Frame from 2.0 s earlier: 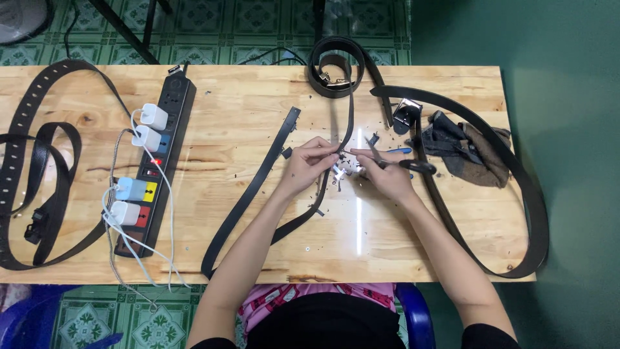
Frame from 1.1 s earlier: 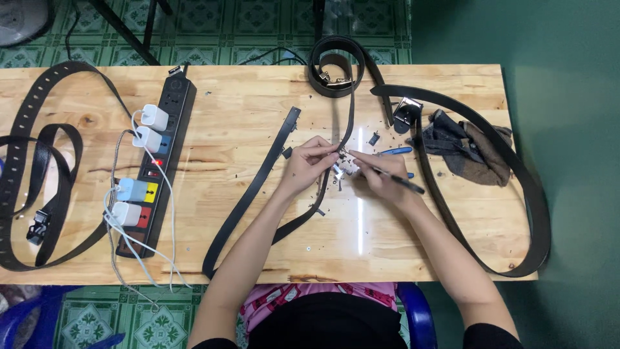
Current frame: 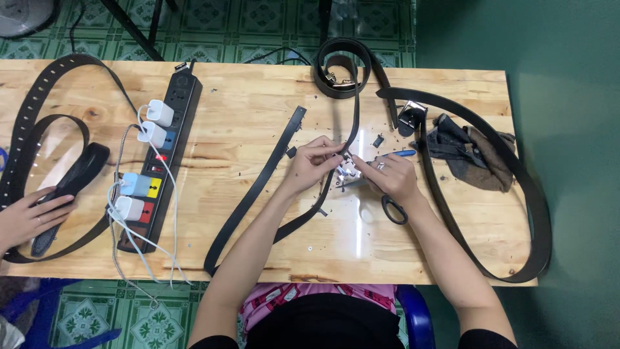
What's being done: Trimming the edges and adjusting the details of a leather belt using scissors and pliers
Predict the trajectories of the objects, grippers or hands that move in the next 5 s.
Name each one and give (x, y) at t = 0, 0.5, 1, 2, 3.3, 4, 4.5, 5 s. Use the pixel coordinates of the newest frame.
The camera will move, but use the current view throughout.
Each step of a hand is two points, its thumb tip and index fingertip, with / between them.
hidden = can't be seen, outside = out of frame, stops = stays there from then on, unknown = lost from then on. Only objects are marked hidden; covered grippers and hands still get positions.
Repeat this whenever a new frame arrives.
narrow black leather belt strap: (326, 186) (328, 185) (333, 182) (340, 182) (330, 186) (337, 192) stops
black-handled scissors: (378, 188) (389, 161) (385, 176) (385, 160) (381, 166) (381, 169) (380, 173) (378, 177)
left hand: (343, 159)/(344, 142) (342, 156)/(345, 143) (344, 158)/(342, 145) (349, 160)/(355, 127) (344, 162)/(354, 153) (349, 181)/(354, 148) (352, 183)/(356, 159) (350, 179)/(351, 162)
right hand: (366, 167)/(354, 157) (364, 158)/(357, 152) (358, 164)/(351, 155) (365, 159)/(352, 155) (361, 163)/(349, 156) (364, 168)/(353, 159) (363, 174)/(354, 167) (356, 175)/(348, 167)

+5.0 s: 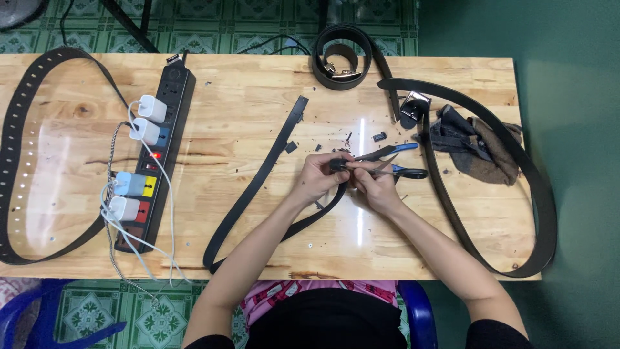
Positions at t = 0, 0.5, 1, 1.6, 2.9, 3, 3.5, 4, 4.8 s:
narrow black leather belt strap: (341, 189) (335, 163) (351, 175) (363, 192) (384, 158) (386, 157) (353, 153) (320, 172) (327, 159)
black-handled scissors: (380, 172) (400, 176) (398, 187) (416, 218) (484, 220) (474, 217) (452, 209) (414, 202) (362, 160)
blue-handled pliers: (397, 157) (397, 157) (397, 157) (397, 157) (397, 157) (397, 157) (361, 167) (337, 164) (337, 164)
left hand: (351, 174)/(351, 156) (356, 158)/(350, 147) (352, 176)/(355, 181) (355, 191)/(356, 198) (382, 157)/(379, 166) (383, 159)/(381, 159) (347, 172)/(355, 145) (323, 180)/(326, 163) (324, 168)/(324, 164)
right hand: (357, 170)/(349, 162) (372, 163)/(362, 153) (375, 176)/(376, 177) (395, 205)/(392, 219) (465, 195)/(454, 190) (458, 192)/(447, 186) (433, 189)/(424, 186) (395, 184)/(385, 184) (348, 160)/(346, 163)

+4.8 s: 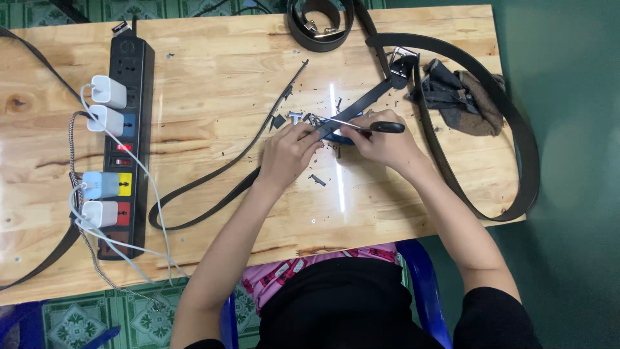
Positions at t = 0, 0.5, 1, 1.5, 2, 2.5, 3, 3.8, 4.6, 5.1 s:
narrow black leather belt strap: (323, 131) (324, 129) (318, 135) (317, 136) (316, 137) (316, 136) (316, 137) (319, 134) (310, 138) (295, 144)
black-handled scissors: (362, 127) (354, 124) (340, 109) (337, 110) (331, 112) (332, 112) (337, 115) (341, 110) (337, 124) (340, 137)
left hand: (321, 141)/(320, 136) (322, 139)/(320, 135) (317, 140)/(315, 136) (316, 140)/(315, 136) (315, 139)/(315, 137) (317, 137)/(316, 136) (319, 136)/(316, 137) (318, 139)/(314, 143) (315, 143)/(306, 151) (287, 157)/(289, 145)
right hand: (348, 129)/(346, 132) (344, 128)/(340, 129) (334, 119)/(338, 121) (336, 118)/(345, 124) (334, 119)/(343, 127) (333, 120)/(344, 129) (332, 120)/(338, 128) (335, 120)/(343, 130) (332, 129)/(351, 128) (340, 120)/(351, 119)

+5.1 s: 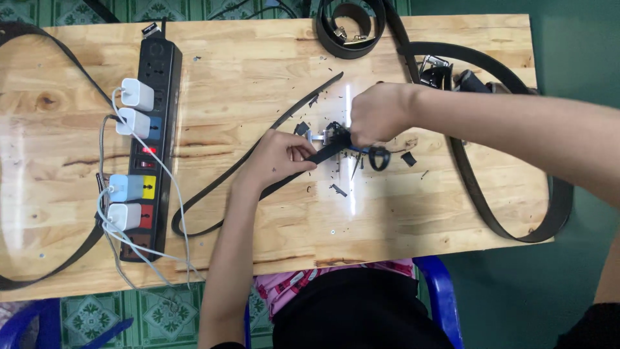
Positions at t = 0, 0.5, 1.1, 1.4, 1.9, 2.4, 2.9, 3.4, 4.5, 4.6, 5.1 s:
narrow black leather belt strap: (320, 155) (321, 156) (331, 154) (348, 140) (338, 119) (327, 121) (337, 131) (341, 136) (349, 138) stops
black-handled scissors: (364, 148) (358, 123) (381, 139) (401, 134) (404, 157) (402, 161) (404, 159) (404, 157) (406, 169) stops
left hand: (311, 168)/(314, 156) (313, 168)/(303, 156) (333, 167)/(329, 153) (328, 148)/(345, 132) (325, 131)/(337, 112) (319, 132)/(324, 107) (331, 137)/(342, 116) (335, 142)/(346, 120) (344, 149)/(353, 126) stops
right hand: (366, 131)/(377, 131) (352, 141)/(365, 146) (365, 146)/(368, 157) (380, 131)/(380, 149) (385, 133)/(374, 127) (380, 138)/(373, 128) (383, 134)/(375, 125) (385, 133)/(375, 124) (385, 148)/(374, 135) stops

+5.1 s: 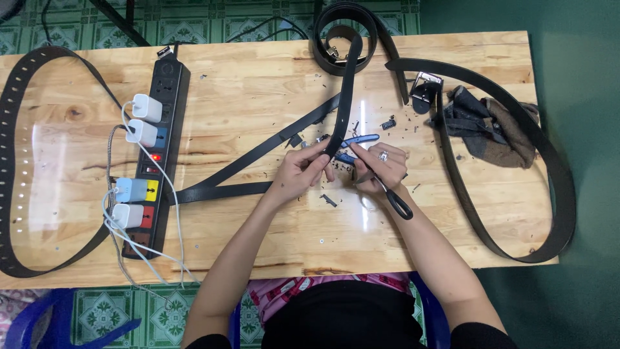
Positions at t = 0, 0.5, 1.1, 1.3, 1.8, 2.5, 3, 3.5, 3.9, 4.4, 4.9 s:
black-handled scissors: (379, 180) (405, 174) (392, 141) (391, 141) (389, 142) (378, 131) (349, 133) (352, 136) (434, 127) (415, 139) (397, 147)
left hand: (325, 159)/(335, 137) (330, 159)/(341, 160) (331, 159)/(331, 168) (332, 158)/(332, 168) (332, 159)/(333, 167) (330, 161)/(331, 167) (329, 162)/(329, 166) (331, 168)/(330, 170) (327, 159)/(336, 143) (327, 154)/(331, 127) (325, 149)/(327, 128)
right hand: (358, 158)/(350, 146) (380, 144)/(377, 135) (367, 139)/(360, 134) (365, 144)/(357, 133) (363, 141)/(357, 130) (359, 142)/(359, 140) (349, 139)/(360, 151) (346, 145)/(355, 160) (407, 117)/(410, 141) (395, 126)/(382, 125) (374, 134)/(365, 147)

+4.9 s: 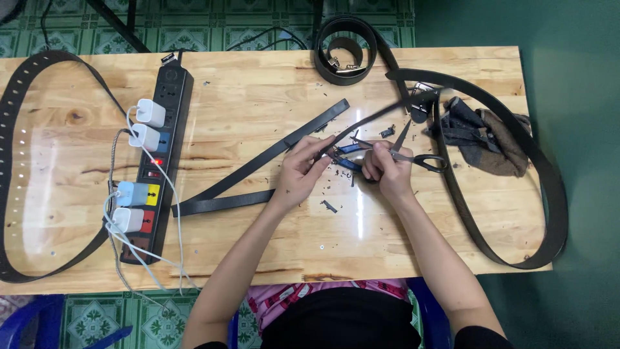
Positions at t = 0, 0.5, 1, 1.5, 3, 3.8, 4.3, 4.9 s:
narrow black leather belt strap: (325, 149) (324, 154) (328, 152) (328, 162) (324, 157) stops
black-handled scissors: (397, 155) (395, 154) (394, 155) (415, 185) (378, 142) (365, 144) (372, 137) (373, 137)
left hand: (328, 156)/(330, 136) (329, 154)/(336, 137) (329, 154)/(337, 139) (342, 162)/(341, 140) (323, 163)/(324, 151) stops
right hand: (375, 143)/(366, 155) (379, 141)/(358, 140) (375, 144)/(361, 138) (392, 159)/(379, 155) (373, 143)/(369, 139) (356, 149)/(354, 142) (362, 143)/(365, 156) (359, 141)/(368, 156)

